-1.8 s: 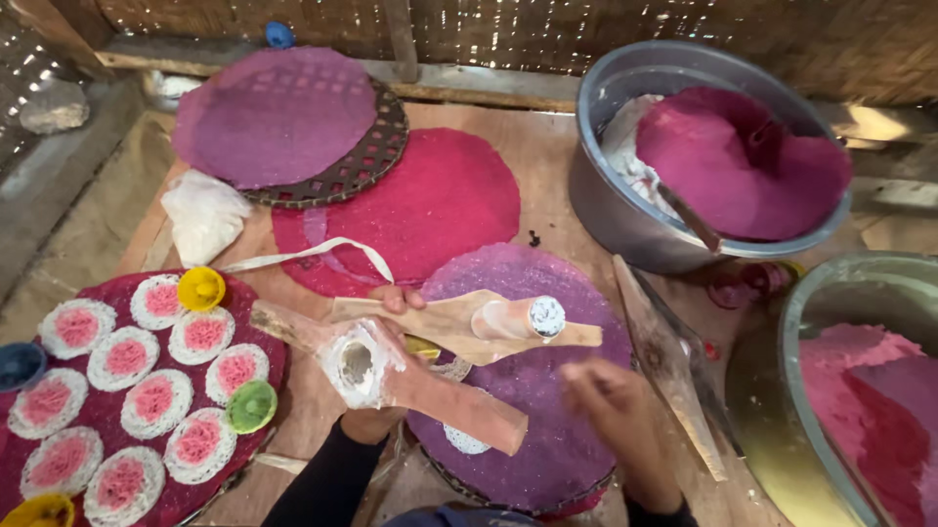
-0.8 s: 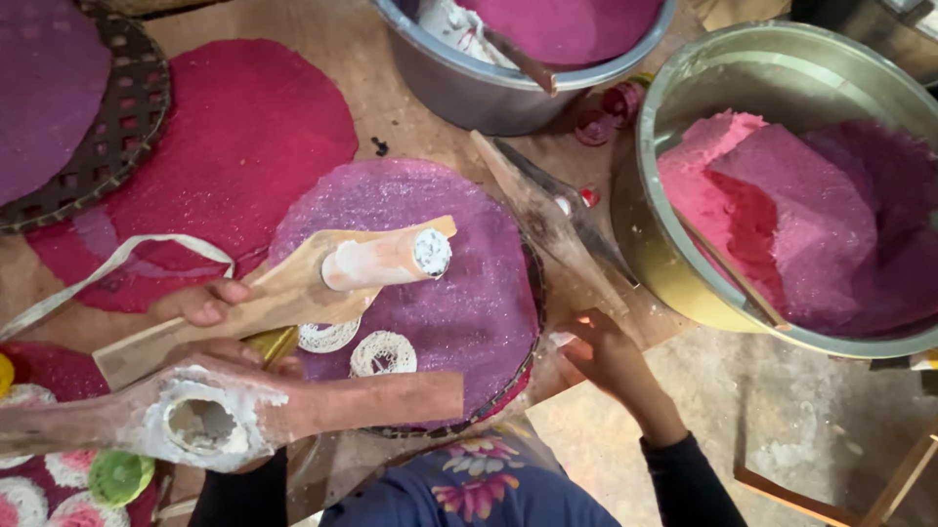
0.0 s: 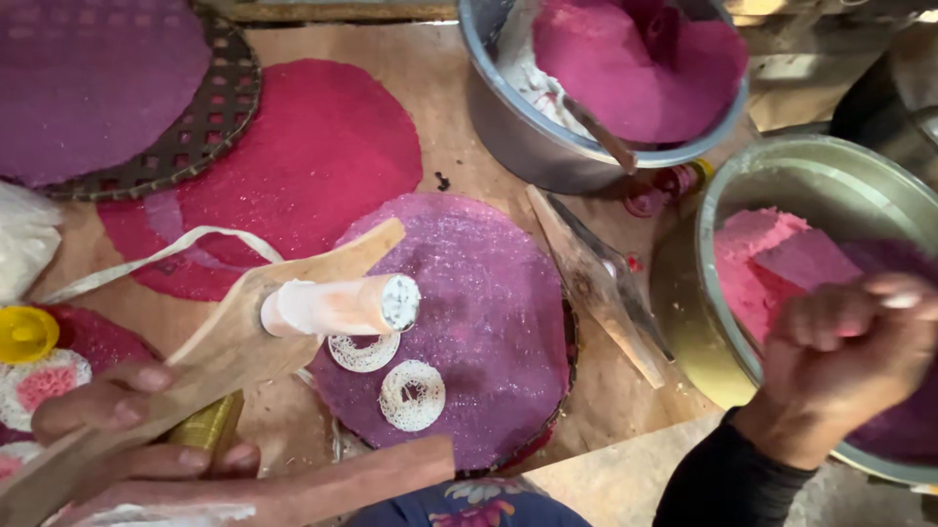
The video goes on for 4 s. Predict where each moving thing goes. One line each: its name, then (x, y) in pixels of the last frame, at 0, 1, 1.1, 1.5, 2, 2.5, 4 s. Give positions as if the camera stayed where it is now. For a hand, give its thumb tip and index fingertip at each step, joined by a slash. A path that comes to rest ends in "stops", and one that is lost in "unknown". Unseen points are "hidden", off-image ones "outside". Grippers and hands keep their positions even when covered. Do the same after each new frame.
wooden press barrel with two handles and brass tube: (183, 509) (366, 409) (375, 413) (404, 428) (406, 431) (396, 427) (311, 445)
wooden press plunger with handles: (274, 315) (253, 286) (259, 289) (276, 309) (286, 326) (280, 319) (310, 310)
left hand: (196, 474)/(179, 433) (268, 416)/(210, 393) (265, 420)/(204, 388) (235, 430)/(210, 412) (267, 425)/(252, 432) (275, 422)/(232, 414) (290, 400)/(255, 367)

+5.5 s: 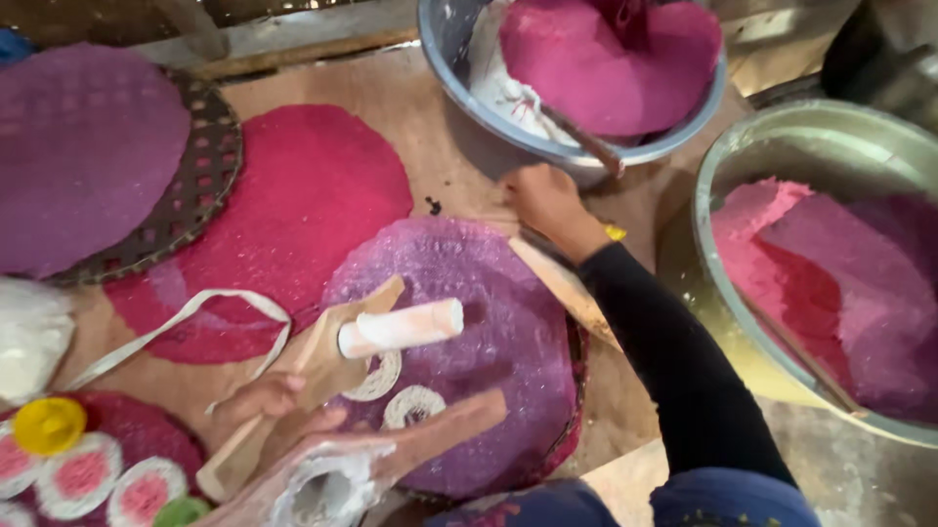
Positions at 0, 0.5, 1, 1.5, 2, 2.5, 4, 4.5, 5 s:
wooden press barrel with two handles and brass tube: (325, 486) outside outside (355, 482) (350, 451) (367, 464) hidden hidden hidden
wooden press plunger with handles: (340, 343) (288, 379) (321, 376) (321, 363) (326, 353) (341, 359) hidden hidden hidden
thin bamboo stick: hidden hidden (507, 334) (536, 373) (590, 447) outside outside outside (524, 526)
left hand: (307, 477)/(311, 431) outside/(307, 499) (388, 466)/(357, 450) (381, 427)/(343, 408) (368, 404)/(346, 388) (374, 415)/(344, 397) unknown
right hand: (513, 197)/(510, 195) (472, 310)/(462, 291) (542, 359)/(525, 332) (594, 393)/(570, 369) (631, 494)/(619, 468) outside outside/(455, 518) outside/(457, 509) outside/(458, 502)

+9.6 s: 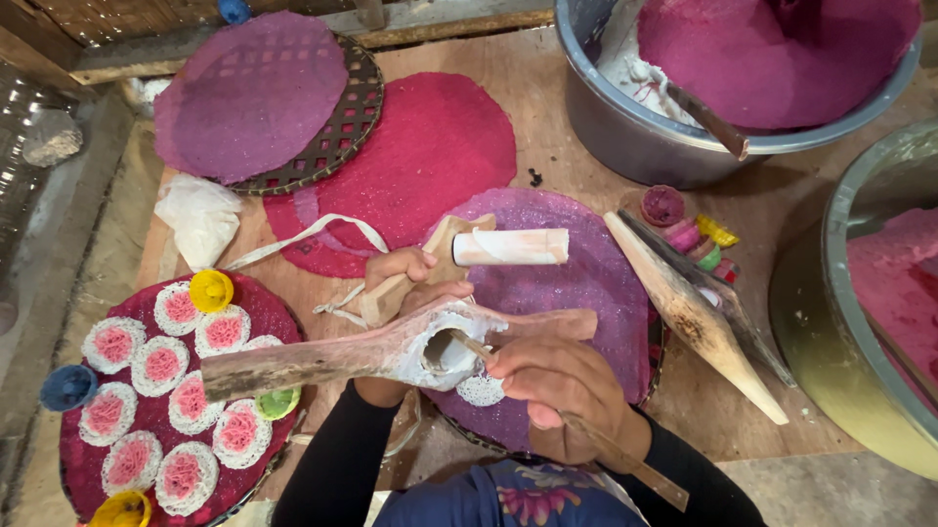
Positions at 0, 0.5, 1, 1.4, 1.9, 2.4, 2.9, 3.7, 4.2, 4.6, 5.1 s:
thin bamboo stick: (570, 419) (570, 399) (569, 419) (574, 404) (575, 408) (574, 417) (571, 414) (575, 421) (578, 435) (562, 422) (582, 421)
right hand: (533, 419)/(514, 381) (539, 399)/(513, 375) (532, 419)/(514, 380) (545, 403)/(517, 377) (546, 407)/(522, 375) (542, 416)/(522, 379) (537, 413)/(517, 377) (540, 417)/(521, 384) (542, 433)/(526, 392) (518, 411)/(508, 377) (610, 484)/(563, 428)

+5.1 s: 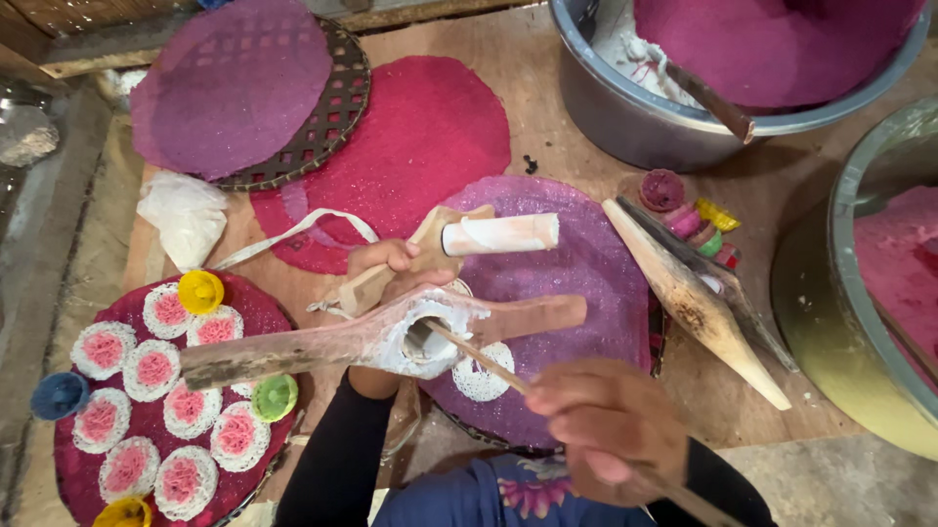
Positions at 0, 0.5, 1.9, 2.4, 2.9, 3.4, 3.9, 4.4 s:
wooden press barrel with two handles and brass tube: (428, 335) (441, 349) (440, 339) (436, 330) (437, 343) stops
thin bamboo stick: (579, 420) (567, 426) (642, 407) (674, 336) (562, 435) (553, 423) (551, 417) (554, 411)
left hand: (435, 308)/(446, 283) (449, 305)/(446, 273) (459, 304)/(443, 276) stops
right hand: (608, 485)/(560, 427) (529, 425)/(511, 382) (671, 437)/(621, 401) (733, 342)/(679, 344) (531, 444)/(517, 396) (510, 412)/(501, 380) (511, 411)/(498, 376) (518, 405)/(503, 372)

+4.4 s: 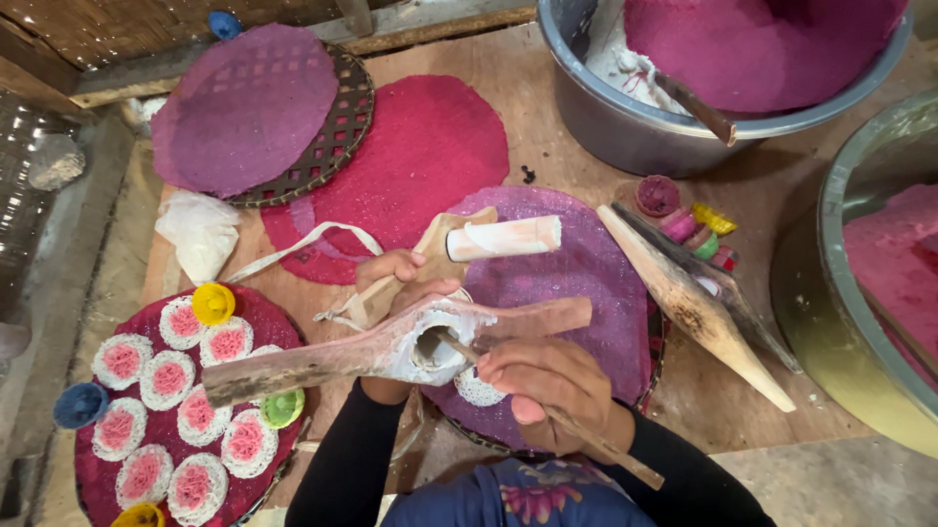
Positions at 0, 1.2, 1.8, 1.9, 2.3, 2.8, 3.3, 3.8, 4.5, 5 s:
wooden press barrel with two handles and brass tube: (435, 344) (439, 351) (437, 339) (441, 337) (439, 332) (448, 324) (452, 322) (427, 305) (418, 306) (455, 349)
wooden press plunger with handles: (444, 246) (453, 245) (443, 247) (447, 245) (434, 245) (424, 249) (431, 249) (428, 245) (396, 241) (454, 249)
thin bamboo stick: (550, 410) (550, 437) (573, 433) (580, 431) (648, 414) (643, 316) (619, 299) (626, 307) (645, 379) (582, 424)
left hand: (463, 314)/(449, 282) (465, 313)/(444, 284) (470, 314)/(438, 277) (471, 314)/(435, 278) (473, 308)/(427, 272) (480, 311)/(417, 263) (476, 299)/(414, 263) (459, 296)/(431, 258) (401, 289)/(385, 261) (462, 313)/(453, 287)
right hand: (514, 404)/(499, 374) (507, 441)/(501, 396) (541, 434)/(532, 397) (563, 442)/(549, 403) (684, 438)/(629, 413) (719, 314)/(686, 301) (676, 287)/(652, 294) (692, 325)/(669, 311) (624, 425)/(617, 399) (567, 423)/(564, 402)

